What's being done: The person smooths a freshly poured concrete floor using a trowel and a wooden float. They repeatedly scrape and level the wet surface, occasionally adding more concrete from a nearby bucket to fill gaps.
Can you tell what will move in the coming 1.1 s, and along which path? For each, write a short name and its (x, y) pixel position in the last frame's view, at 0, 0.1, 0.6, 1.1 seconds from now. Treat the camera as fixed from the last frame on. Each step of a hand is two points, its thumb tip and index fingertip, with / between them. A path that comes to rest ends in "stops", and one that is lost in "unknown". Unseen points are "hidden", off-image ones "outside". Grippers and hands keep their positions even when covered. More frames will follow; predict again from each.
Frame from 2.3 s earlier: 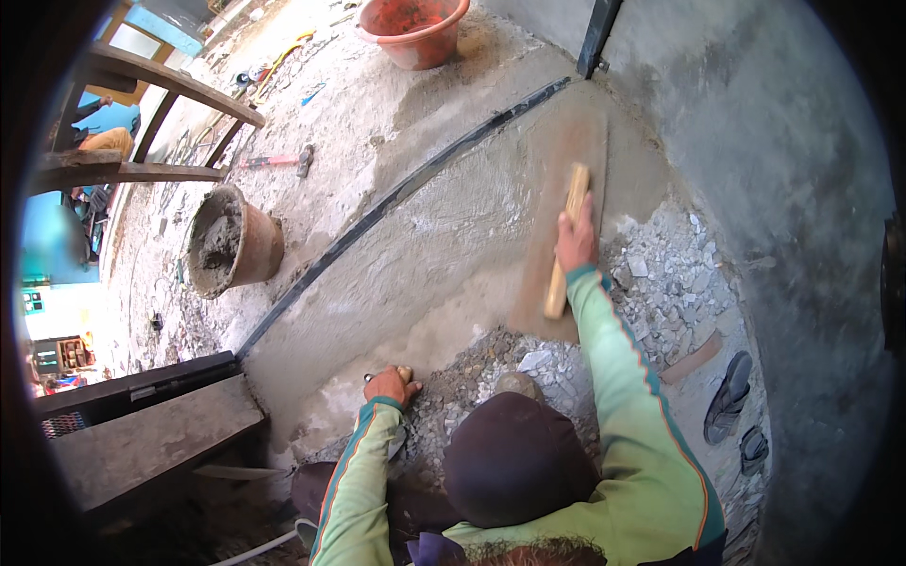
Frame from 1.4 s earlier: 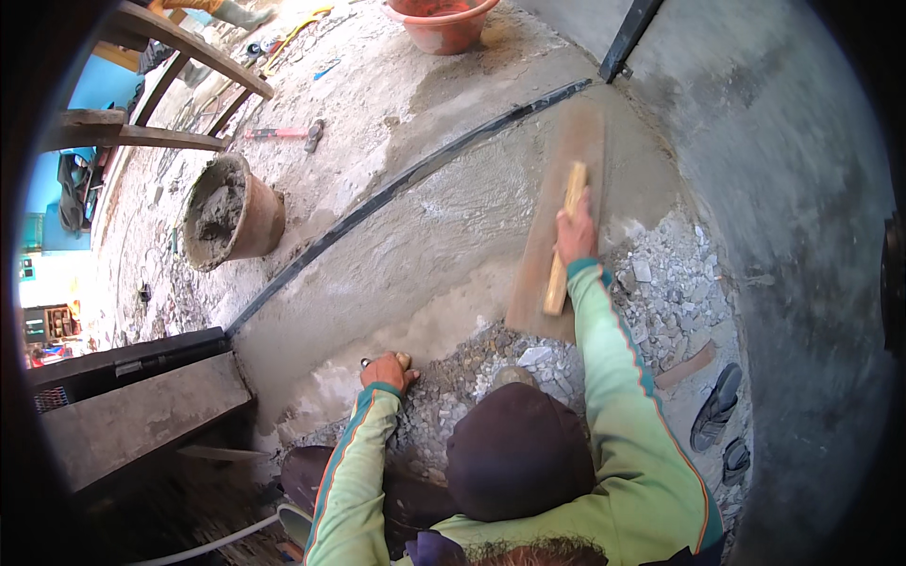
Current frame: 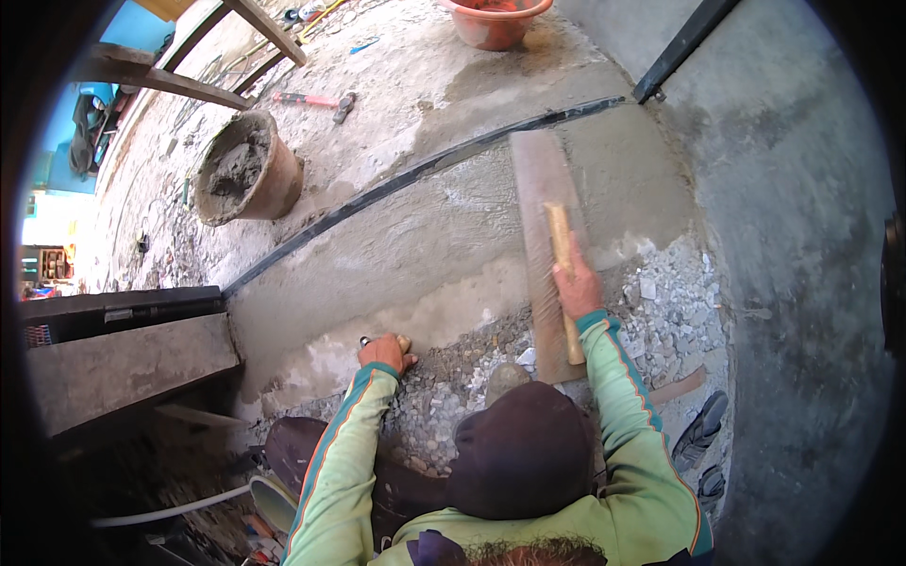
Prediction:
long wooden float: (551, 258) (589, 253) (529, 274) (386, 363)
metal trowel with wooden handle: (399, 347) (400, 346) (400, 346) (320, 352)
left hand: (414, 361)/(402, 352) (414, 361)/(402, 353) (414, 359)/(392, 350) (394, 359)/(382, 340)
right hand: (557, 267)/(577, 230) (588, 256)/(609, 228) (549, 293)/(554, 254) (387, 305)/(383, 326)

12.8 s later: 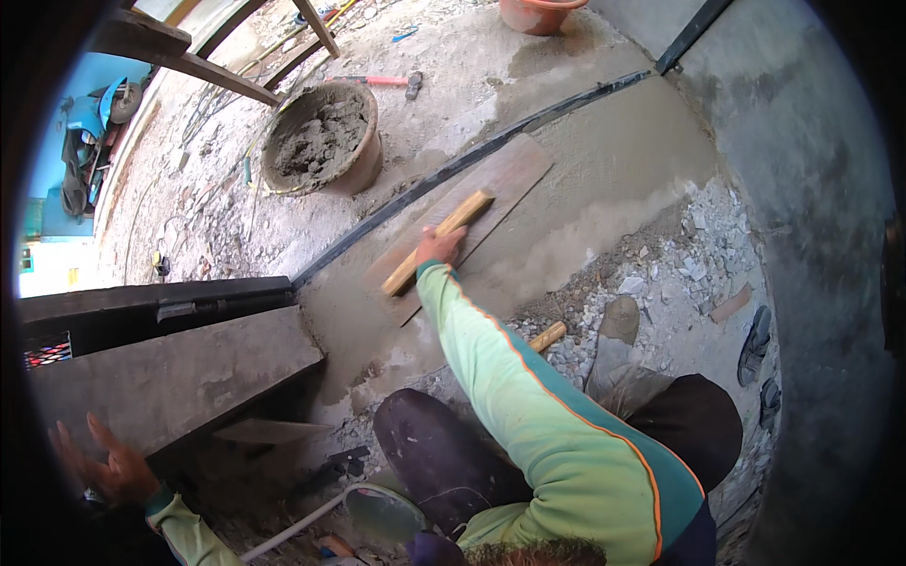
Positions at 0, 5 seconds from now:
long wooden float: (456, 229) (453, 269)
right hand: (441, 225)/(478, 224) (424, 284)/(444, 279)

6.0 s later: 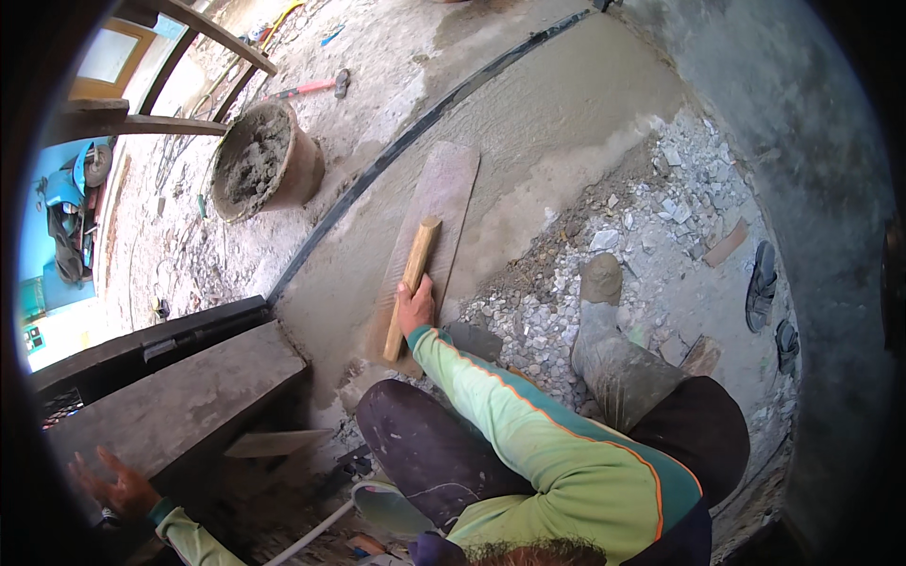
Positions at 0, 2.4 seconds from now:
long wooden float: (428, 259) (371, 260)
right hand: (406, 279)/(429, 267) (344, 272)/(367, 268)

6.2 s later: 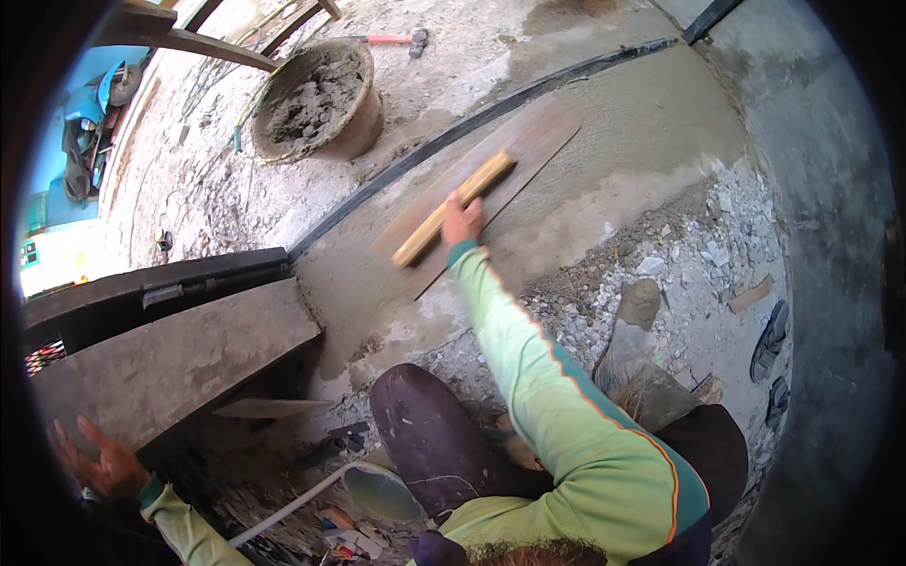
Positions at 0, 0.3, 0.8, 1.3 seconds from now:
long wooden float: (477, 195) (457, 232) (513, 154) (432, 231)
right hand: (448, 195)/(464, 202) (430, 247)/(439, 250) (508, 129)/(517, 144) (399, 233)/(417, 239)

